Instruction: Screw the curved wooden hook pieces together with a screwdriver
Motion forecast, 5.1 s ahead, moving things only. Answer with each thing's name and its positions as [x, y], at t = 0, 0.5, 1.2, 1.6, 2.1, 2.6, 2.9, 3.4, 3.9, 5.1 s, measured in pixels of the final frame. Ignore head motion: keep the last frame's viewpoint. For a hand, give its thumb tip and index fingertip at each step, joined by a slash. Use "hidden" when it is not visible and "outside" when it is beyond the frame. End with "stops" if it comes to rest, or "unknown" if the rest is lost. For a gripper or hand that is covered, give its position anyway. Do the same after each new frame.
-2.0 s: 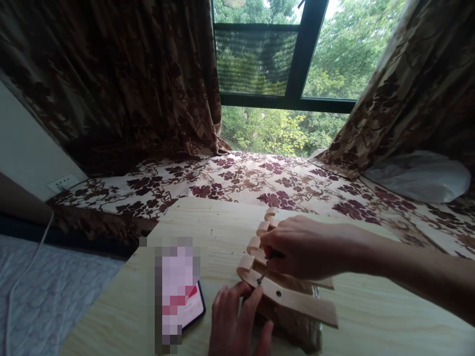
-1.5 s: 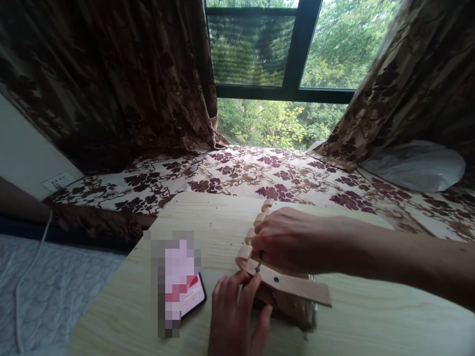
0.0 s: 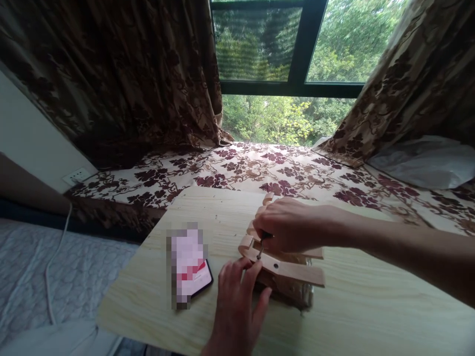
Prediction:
small black-handled screwdriver: [263, 238] [264, 247] [266, 245] [264, 244] [264, 251] [267, 242] [264, 251] [267, 243] [265, 251] [268, 241]
right hand: [268, 239]/[269, 241] [268, 241]/[269, 249] [269, 240]/[271, 245] [267, 239]/[270, 242] [267, 241]/[270, 248] [273, 240]/[277, 242] [270, 241]/[276, 251] [273, 236]/[279, 241] [272, 240]/[281, 248] [276, 242]/[283, 244]

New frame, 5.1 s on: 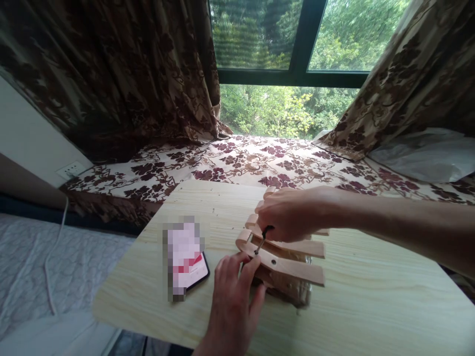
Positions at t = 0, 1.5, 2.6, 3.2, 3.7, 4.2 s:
small black-handled screwdriver: [265, 233] [262, 241] [266, 242] [263, 242] [257, 244] hidden
right hand: [274, 235]/[281, 237] [269, 236]/[274, 241] [272, 233]/[282, 238] [273, 238]/[273, 245] [263, 233]/[268, 242] [258, 257]/[261, 259]

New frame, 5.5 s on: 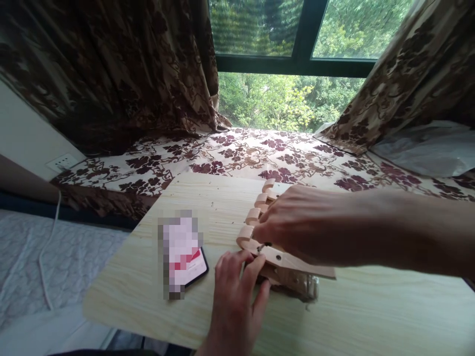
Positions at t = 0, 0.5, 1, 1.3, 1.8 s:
small black-handled screwdriver: [264, 245] [268, 227] [265, 229] [263, 231] [259, 233]
right hand: [279, 239]/[282, 249] [275, 231]/[273, 235] unknown

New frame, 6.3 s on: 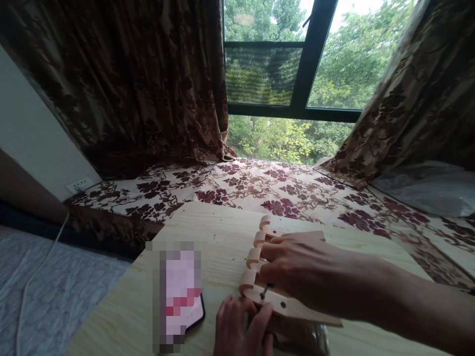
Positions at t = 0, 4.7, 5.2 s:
right hand: [275, 280]/[281, 296] [274, 277]/[280, 282] [269, 271]/[281, 280]

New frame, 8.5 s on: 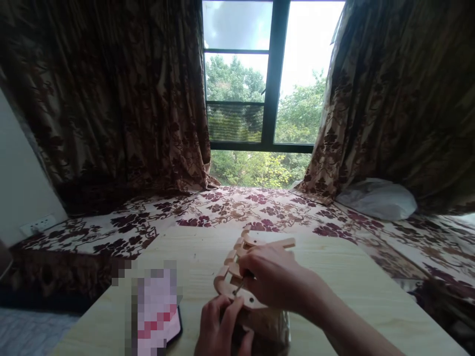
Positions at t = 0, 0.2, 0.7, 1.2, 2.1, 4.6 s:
small black-handled screwdriver: [242, 280] [236, 294] [245, 304] [237, 301] [235, 294] [222, 295]
wooden rack with curved hooks: hidden [254, 296] [254, 307] [248, 309] [251, 305] hidden
right hand: [251, 277]/[252, 281] [245, 274]/[250, 279] [237, 301]/[240, 281] [229, 299]/[231, 277] [242, 284]/[244, 291] [230, 284]/[228, 294]

